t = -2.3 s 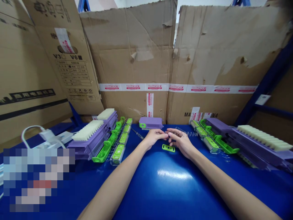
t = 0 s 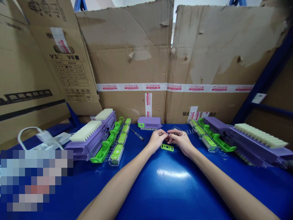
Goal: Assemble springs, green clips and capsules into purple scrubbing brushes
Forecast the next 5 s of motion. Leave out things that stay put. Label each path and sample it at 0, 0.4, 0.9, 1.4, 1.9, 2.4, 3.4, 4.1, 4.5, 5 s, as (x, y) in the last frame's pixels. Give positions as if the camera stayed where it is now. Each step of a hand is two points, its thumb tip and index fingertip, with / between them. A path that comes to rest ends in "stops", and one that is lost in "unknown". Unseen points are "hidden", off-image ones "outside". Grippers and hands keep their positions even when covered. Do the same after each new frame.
green plastic clip: (167, 147) (167, 147) (167, 147) (167, 147) (167, 147) (167, 147) hidden (166, 133) stops
metal coil spring: (176, 134) (181, 134) (179, 137) (179, 138) (178, 141) (181, 137) (188, 135) (184, 138) (183, 139) (182, 140)
left hand: (169, 134)/(167, 136) (168, 136)/(167, 137) (169, 134)/(167, 137) (167, 135)/(167, 137) (167, 137)/(168, 138) (172, 144)/(169, 142) (167, 140)/(166, 141) (167, 138)/(164, 125) (167, 139)/(167, 129) (166, 137)/(168, 129)
right hand: (168, 135)/(168, 132) (168, 136)/(170, 135) (166, 140)/(170, 138) (168, 139)/(170, 137) (169, 140)/(169, 138) (171, 138)/(171, 136) (169, 135)/(172, 133) (167, 139)/(169, 136) stops

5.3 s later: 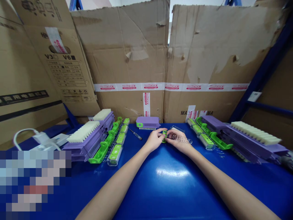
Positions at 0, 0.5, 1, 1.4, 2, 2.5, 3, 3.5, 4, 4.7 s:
metal coil spring: (179, 139) (178, 141) (179, 136) (178, 137) (176, 136) (176, 137) (174, 136) (172, 136) (171, 136) (173, 134)
left hand: (165, 135)/(168, 130) (163, 132)/(163, 131) (165, 135)/(166, 131) (167, 135)/(167, 132) (168, 139)/(166, 133) (167, 141)/(167, 133) (166, 140)/(168, 133) stops
right hand: (165, 138)/(166, 136) (164, 140)/(165, 138) (165, 140)/(166, 138) (165, 140)/(167, 138) (165, 140)/(167, 138) (166, 143)/(166, 142) (166, 140)/(166, 141) (165, 140)/(167, 141) (166, 140)/(165, 139) (167, 138)/(165, 132)

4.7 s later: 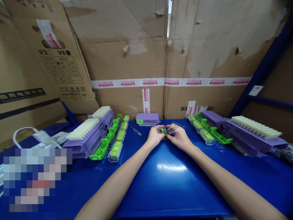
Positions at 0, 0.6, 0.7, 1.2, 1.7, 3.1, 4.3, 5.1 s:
left hand: (164, 136)/(166, 127) (164, 135)/(165, 125) (164, 135)/(165, 124) (163, 133)/(166, 123) (164, 134)/(167, 124) (164, 133)/(167, 125) (165, 135)/(168, 126) (169, 137)/(172, 132)

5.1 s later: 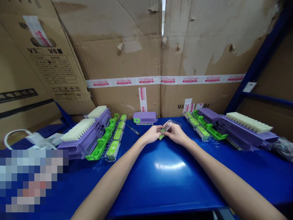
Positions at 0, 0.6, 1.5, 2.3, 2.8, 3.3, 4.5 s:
metal coil spring: (167, 127) (167, 128) (168, 127) (172, 125) (172, 124) (171, 127) (170, 129)
right hand: (162, 132)/(163, 131) (164, 132)/(165, 131) (166, 137)/(162, 132) (163, 133)/(163, 131) (163, 131)/(165, 129) (164, 136)/(163, 132) (165, 136)/(165, 132)

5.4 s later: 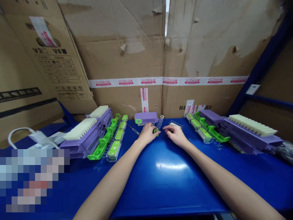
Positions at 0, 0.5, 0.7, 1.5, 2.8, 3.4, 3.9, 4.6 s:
green plastic clip: (156, 130) (155, 129) (156, 130) (159, 130) (168, 127) (178, 125) (177, 124) (163, 131)
metal coil spring: (160, 122) (155, 121) (154, 121) (155, 122) (160, 116) (165, 122) (164, 124) (160, 124)
purple scrubbing brush: (146, 117) (146, 117) (146, 117) (146, 117) (146, 120) (150, 118) (151, 118) (153, 118)
left hand: (160, 132)/(158, 130) (157, 131)/(154, 121) (156, 131)/(155, 121) (159, 126)/(156, 121) (155, 126)/(153, 117) (156, 124)/(155, 118) (156, 123)/(153, 116) (156, 124)/(153, 116)
right hand: (168, 131)/(162, 129) (175, 125)/(173, 121) (173, 125)/(171, 121) (158, 134)/(157, 122) (166, 128)/(165, 121) (173, 122)/(173, 121) (172, 121)/(171, 125) (163, 124)/(162, 125)

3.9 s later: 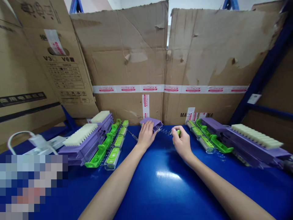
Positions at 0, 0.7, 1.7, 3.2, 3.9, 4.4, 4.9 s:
green plastic clip: (178, 133) (164, 140) (159, 131) (159, 132) (160, 130) (155, 125) (156, 127)
purple scrubbing brush: (152, 125) (154, 125) (156, 126) (157, 126) (157, 126) (154, 127) (154, 127)
left hand: (157, 130)/(154, 123) (157, 131)/(154, 123) (159, 133)/(159, 125) (159, 135)/(159, 127) (159, 134)/(158, 126) (156, 129)/(151, 123) (158, 130)/(152, 124)
right hand: (173, 129)/(172, 133) (164, 132)/(163, 132) (165, 134)/(162, 130) (164, 135)/(161, 133) (163, 138)/(161, 135) (173, 131)/(174, 124) (174, 129)/(173, 126)

